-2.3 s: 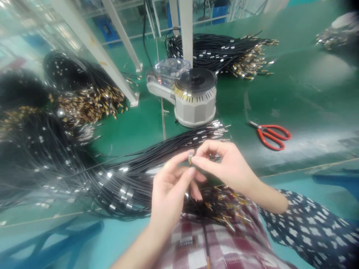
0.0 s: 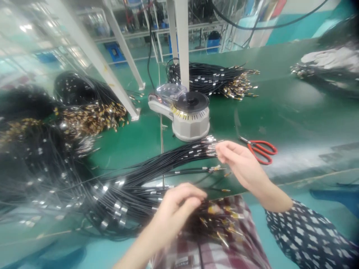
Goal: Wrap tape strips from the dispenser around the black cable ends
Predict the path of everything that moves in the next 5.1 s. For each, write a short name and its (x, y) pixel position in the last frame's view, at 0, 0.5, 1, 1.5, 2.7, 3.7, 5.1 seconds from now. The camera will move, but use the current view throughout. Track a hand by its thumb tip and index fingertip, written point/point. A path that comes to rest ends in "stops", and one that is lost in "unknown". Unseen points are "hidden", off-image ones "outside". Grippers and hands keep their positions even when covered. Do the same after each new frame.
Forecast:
small bunch of black cables: (188, 171) (188, 171) (205, 177) (159, 159) (131, 171) (147, 182) (160, 193)
left hand: (201, 199)/(206, 202) (195, 202)/(193, 211) (199, 177)/(201, 179) (164, 160)/(172, 164) (151, 149)/(155, 150) (173, 169)/(185, 174) (185, 185)/(191, 198)
right hand: (218, 150)/(216, 154) (211, 184)/(207, 190) (209, 233)/(207, 242) (183, 178)/(178, 165) (147, 180)/(155, 202) (156, 190)/(156, 203) (165, 169)/(166, 171)

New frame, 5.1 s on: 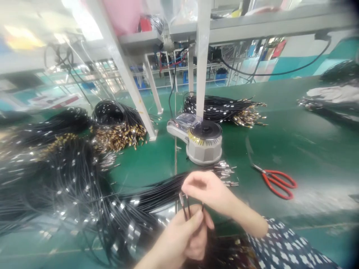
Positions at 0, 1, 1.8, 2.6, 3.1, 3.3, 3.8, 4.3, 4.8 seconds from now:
small bunch of black cables: (190, 212) (190, 206) (190, 206) (190, 206) (190, 208) (190, 209) (189, 207) (189, 203) (186, 205)
yellow tape strip: hidden hidden hidden hidden hidden (210, 141) (210, 139) (224, 220) (214, 218)
yellow tape strip: hidden hidden hidden hidden (221, 138) (221, 135) (225, 130) (216, 204) (211, 205)
left hand: (203, 210)/(208, 226) (199, 204)/(205, 218) (199, 207)/(205, 221) (200, 208)/(206, 223) (199, 210)/(206, 226) (200, 210)/(206, 225) (198, 208)/(205, 222) (208, 201)/(205, 201) (208, 203)/(202, 211)
right hand: (184, 191)/(184, 192) (201, 141)/(198, 149) (203, 139)/(202, 146) (204, 141)/(212, 143) (210, 145)/(216, 142) (208, 144)/(215, 141) (209, 143)/(217, 137) (213, 190)/(222, 217) (209, 198)/(205, 204)

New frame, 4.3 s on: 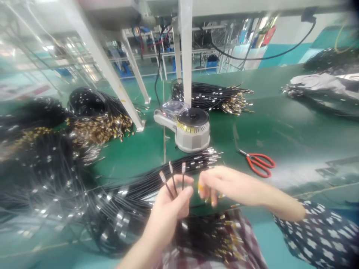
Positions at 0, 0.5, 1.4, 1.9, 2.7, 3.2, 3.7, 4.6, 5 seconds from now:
yellow tape strip: (206, 200) (198, 200) (191, 176) (188, 179) (186, 180) (180, 179) (181, 179) (184, 184) (216, 255)
yellow tape strip: (200, 187) (196, 189) (194, 167) hidden hidden hidden hidden hidden hidden
left hand: (192, 185)/(190, 185) (192, 187)/(187, 195) (187, 189)/(186, 174) (187, 190)/(185, 175) (184, 178)/(187, 180) (187, 184)/(179, 186) (185, 183)/(182, 190) (184, 189)/(187, 199) (198, 195)/(196, 196)
right hand: (197, 174)/(206, 198) (194, 182)/(191, 188) (193, 180)/(196, 183) (191, 180)/(194, 184) (189, 181)/(192, 190) (190, 175)/(188, 179) (185, 179)/(187, 184) (184, 184)/(186, 185) (183, 170)/(186, 174)

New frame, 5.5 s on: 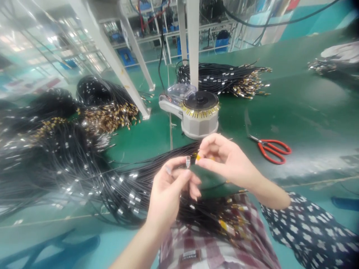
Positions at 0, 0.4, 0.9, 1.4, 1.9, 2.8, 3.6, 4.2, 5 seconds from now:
small bunch of black cables: (184, 173) (187, 177) (188, 177) (188, 178) (188, 178) (187, 178) (179, 175) (178, 178) (184, 185)
yellow tape strip: (199, 158) (194, 165) (193, 169) (193, 168) (192, 167) (191, 167) (185, 163) (183, 166) (222, 260)
left hand: (191, 169)/(187, 162) (193, 172)/(193, 164) (194, 173)/(194, 164) (193, 173)/(194, 164) (192, 174)/(193, 164) (192, 172)/(192, 164) (185, 165)/(185, 161) (186, 169)/(186, 176) (197, 172)/(203, 182)
right hand: (198, 161)/(203, 152) (197, 168)/(195, 158) (198, 170)/(195, 160) (199, 169)/(195, 160) (199, 167)/(195, 161) (196, 168)/(196, 159) (190, 164)/(191, 168) (183, 164)/(189, 170) (195, 155)/(191, 156)

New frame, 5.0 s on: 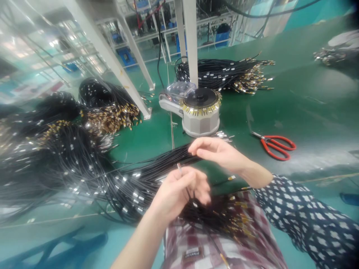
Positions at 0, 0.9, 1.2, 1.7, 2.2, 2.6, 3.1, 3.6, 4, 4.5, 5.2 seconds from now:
small bunch of black cables: (185, 183) (186, 185) (184, 185) (181, 178) (188, 178) (190, 178) (191, 177) (187, 176) (185, 178) (187, 183) (191, 183)
yellow tape strip: hidden (197, 167) (205, 158) (200, 164) (190, 170) (188, 170) (189, 170) (187, 169) (184, 168) (187, 171) (191, 176)
left hand: (198, 171)/(204, 180) (196, 167)/(193, 170) (198, 175)/(191, 177) (190, 175)/(183, 176) (192, 178)/(189, 161) (195, 179)/(191, 159) (195, 179)/(192, 161) (191, 171)/(188, 167) (190, 172)/(184, 176) (190, 173)/(190, 182) (194, 183)/(192, 189)
right hand: (195, 154)/(191, 155) (199, 163)/(198, 165) (205, 158)/(207, 163) (200, 164)/(205, 170) (190, 170)/(196, 174) (190, 169)/(196, 173) (190, 169)/(196, 173) (190, 168)/(193, 173) (191, 162)/(190, 167) (187, 168)/(192, 173) (189, 179)/(192, 178)

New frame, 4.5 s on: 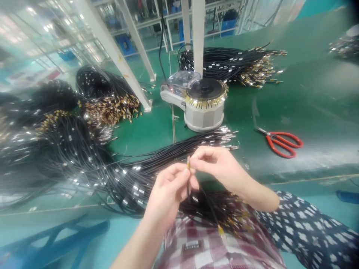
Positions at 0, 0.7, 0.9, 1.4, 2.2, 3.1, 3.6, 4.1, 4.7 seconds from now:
small bunch of black cables: (188, 178) (193, 179) (207, 191) (201, 197) hidden hidden hidden hidden hidden
small bunch of black cables: hidden hidden hidden hidden (187, 158) (190, 167) (182, 169) (180, 167) (178, 165)
yellow tape strip: (189, 166) (193, 171) (208, 188) hidden hidden hidden hidden hidden hidden
left hand: (192, 167)/(191, 177) (196, 178)/(194, 184) (216, 198)/(211, 199) (189, 175)/(189, 182) (182, 161)/(179, 166) (188, 167)/(198, 166) (184, 155)/(193, 158) (177, 153)/(179, 160) (193, 151)/(189, 149)
right hand: (189, 163)/(194, 168) (191, 174)/(194, 174) (206, 174)/(209, 178) (216, 209)/(203, 189) (214, 206)/(203, 186) (182, 177)/(181, 198) (182, 177)/(185, 190) (181, 177)/(179, 169) (176, 176)/(192, 195)

